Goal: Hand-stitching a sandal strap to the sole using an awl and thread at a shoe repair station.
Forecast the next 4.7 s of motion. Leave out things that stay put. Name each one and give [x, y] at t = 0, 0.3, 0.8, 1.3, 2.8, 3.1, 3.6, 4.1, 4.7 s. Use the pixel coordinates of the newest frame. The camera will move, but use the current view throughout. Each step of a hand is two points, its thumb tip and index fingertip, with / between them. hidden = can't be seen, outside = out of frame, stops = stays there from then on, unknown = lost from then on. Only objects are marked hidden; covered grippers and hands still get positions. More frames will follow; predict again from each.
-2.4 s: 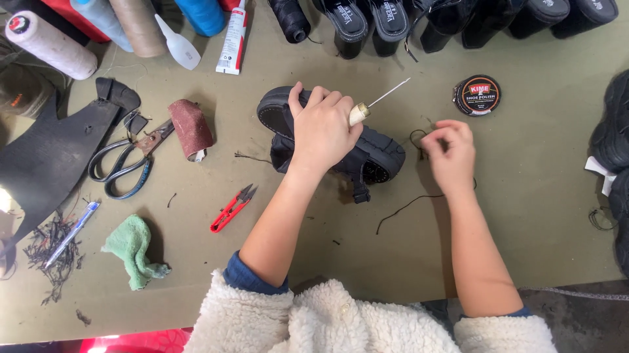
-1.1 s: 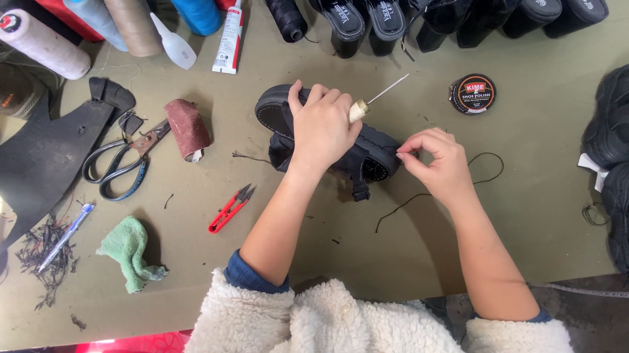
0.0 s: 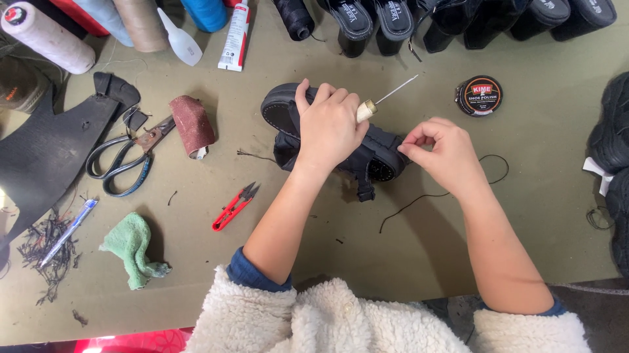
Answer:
black sandal: [341, 143] [342, 142] [343, 143] [345, 143] [336, 132] stops
wooden-handled awl: [367, 109] [367, 108] [368, 107] [368, 107] [358, 224] [359, 219] [345, 196] [347, 194] [340, 186]
long black thread: [482, 163] [486, 163] [456, 167] [472, 174] stops
left hand: [361, 116]/[354, 113] [361, 116]/[354, 112] [360, 114]/[350, 114] [360, 113]/[352, 112] [369, 218]/[366, 223] [364, 218]/[364, 222] [352, 206]/[353, 212] [351, 206]/[353, 209] [350, 197]/[351, 202]
right hand: [405, 149]/[408, 148] [410, 152]/[406, 150] [475, 137]/[478, 128] [440, 151]/[448, 121] [378, 178]/[389, 127] [377, 175]/[389, 127] [378, 174]/[389, 128] [378, 173]/[389, 129] [378, 172]/[395, 134]

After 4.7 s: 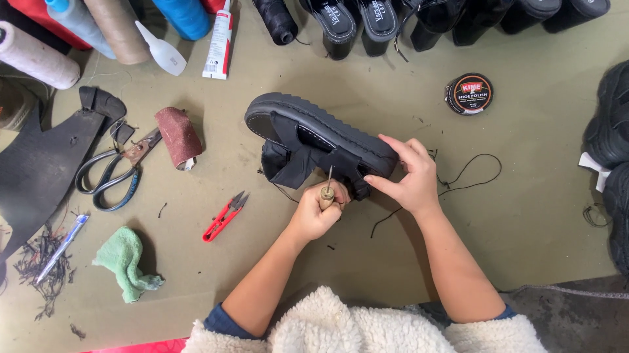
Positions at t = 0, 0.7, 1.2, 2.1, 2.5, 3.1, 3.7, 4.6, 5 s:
black sandal: [320, 140] [320, 133] [319, 144] [321, 138] [320, 139] [318, 154] [319, 152] [320, 157] [319, 161]
wooden-handled awl: [327, 193] [312, 193] [327, 197] [245, 168] [242, 173] [337, 217] [339, 213] [342, 216] [346, 218]
left hand: [338, 204]/[339, 209] [332, 208]/[333, 213] [329, 210]/[330, 215] [275, 177]/[278, 178] [256, 173]/[251, 162] [344, 228]/[332, 230] [346, 220]/[335, 226] [349, 223]/[337, 231] [353, 223]/[342, 238]
right hand: [365, 177]/[381, 139] [372, 162]/[385, 143] [372, 174]/[386, 146] [374, 166]/[381, 151] [374, 178]/[386, 160] [369, 185]/[386, 152] [368, 184]/[383, 149] [359, 198]/[372, 153] [360, 200]/[370, 154]

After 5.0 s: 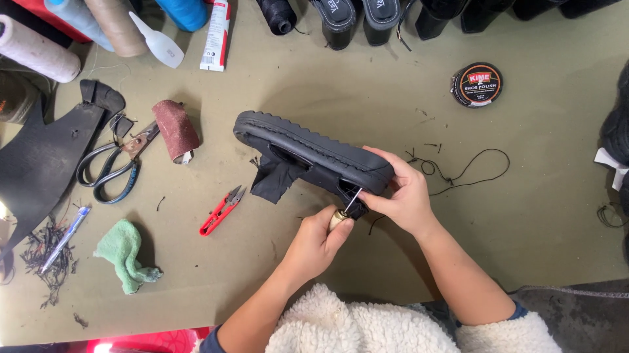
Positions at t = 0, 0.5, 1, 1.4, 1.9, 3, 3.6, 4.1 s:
black sandal: [313, 157] [312, 161] [313, 165] [313, 168] [322, 162] [323, 167] [325, 169] [325, 172]
wooden-handled awl: [341, 216] [347, 217] [347, 214] [348, 213] [356, 215] stops
left hand: [348, 221]/[337, 236] [349, 219]/[352, 236] [352, 219]/[346, 234] [356, 219]/[345, 233] [359, 217]/[353, 235] [364, 221]/[352, 226] [367, 222]/[354, 222] [367, 224]/[357, 237]
right hand: [355, 198]/[367, 150] [358, 198]/[366, 152] [360, 200]/[365, 154] [361, 201]/[365, 155] [365, 197]/[376, 153] [368, 204]/[375, 155] [371, 206]/[376, 158] [373, 208]/[376, 158]

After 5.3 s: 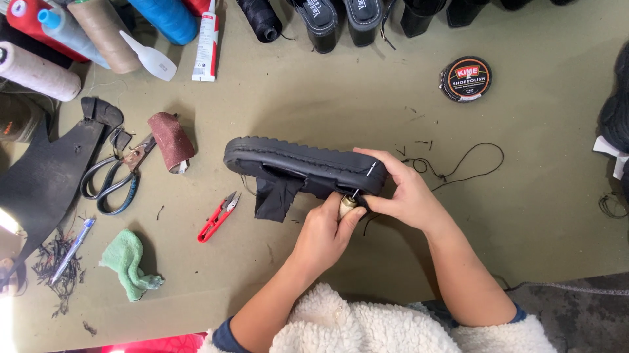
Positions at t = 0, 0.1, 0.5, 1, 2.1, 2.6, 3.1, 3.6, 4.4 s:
black sandal: [305, 173] [304, 163] [286, 157] [285, 158] [286, 158] [287, 158] [286, 158] stops
wooden-handled awl: [349, 202] [346, 198] [333, 191] [334, 192] [335, 191] [337, 192] [336, 191] [335, 189] [334, 185]
long black thread: [454, 171] [454, 171] [425, 167] [403, 136] [429, 154] [431, 156] [430, 155] [431, 154] [442, 156]
left hand: [359, 212]/[345, 221] [356, 207]/[340, 214] [341, 198]/[325, 207] [343, 202]/[329, 205] [340, 203]/[335, 203] [340, 203]/[335, 204] [342, 201]/[335, 203] [341, 199]/[334, 203] [338, 194]/[334, 199]
right hand: [362, 201]/[358, 151] [370, 201]/[365, 145] [442, 152]/[443, 163] [439, 97]/[434, 105] [361, 140]/[362, 129] [364, 154]/[364, 149] [364, 164]/[363, 162] [369, 162]/[357, 158] [343, 170]/[354, 155]

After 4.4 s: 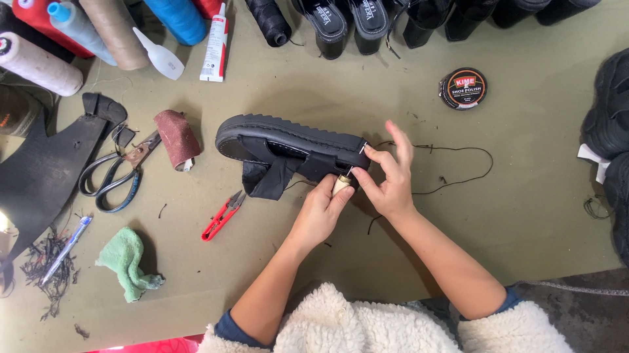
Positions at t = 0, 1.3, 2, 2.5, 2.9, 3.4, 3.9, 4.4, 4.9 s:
wooden-handled awl: [343, 181] [332, 194] [335, 205] [334, 210] stops
left hand: [348, 190]/[343, 195] [337, 203]/[329, 204] [332, 209]/[342, 218] [334, 214]/[343, 225] [330, 217]/[338, 227] [333, 228]/[328, 228] [331, 223]/[329, 229] stops
right hand: [354, 165]/[365, 151] [349, 168]/[359, 152] [349, 170]/[361, 153] [347, 173]/[358, 156] [344, 174]/[358, 156] [361, 160]/[372, 144] stops

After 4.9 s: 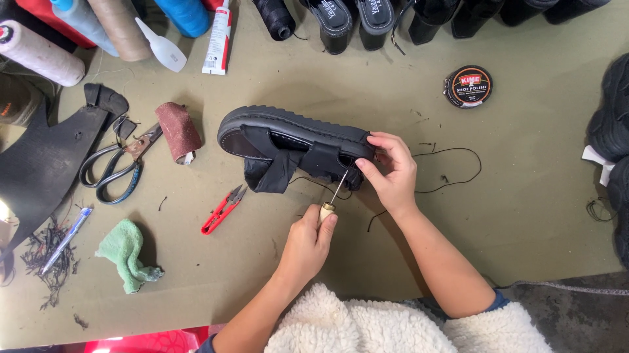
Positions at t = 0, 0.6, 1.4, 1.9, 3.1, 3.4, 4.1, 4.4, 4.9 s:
wooden-handled awl: [328, 208] [328, 203] [328, 202] [327, 199] [321, 189] [340, 174] [337, 159] [338, 154] [172, 148]
left hand: [330, 215]/[329, 224] [331, 211]/[330, 219] [329, 211]/[327, 219] [331, 206]/[326, 214] [322, 198]/[325, 199] [340, 186]/[339, 182] [339, 172]/[335, 165] [340, 165]/[336, 160] [174, 168]/[186, 146]
right hand: [359, 158]/[370, 141] [358, 159]/[369, 141] [357, 158]/[370, 141] [357, 160]/[369, 141] [358, 160]/[369, 141] [357, 160]/[370, 142] [363, 159]/[354, 159] [361, 161]/[349, 175] [363, 161]/[375, 161]

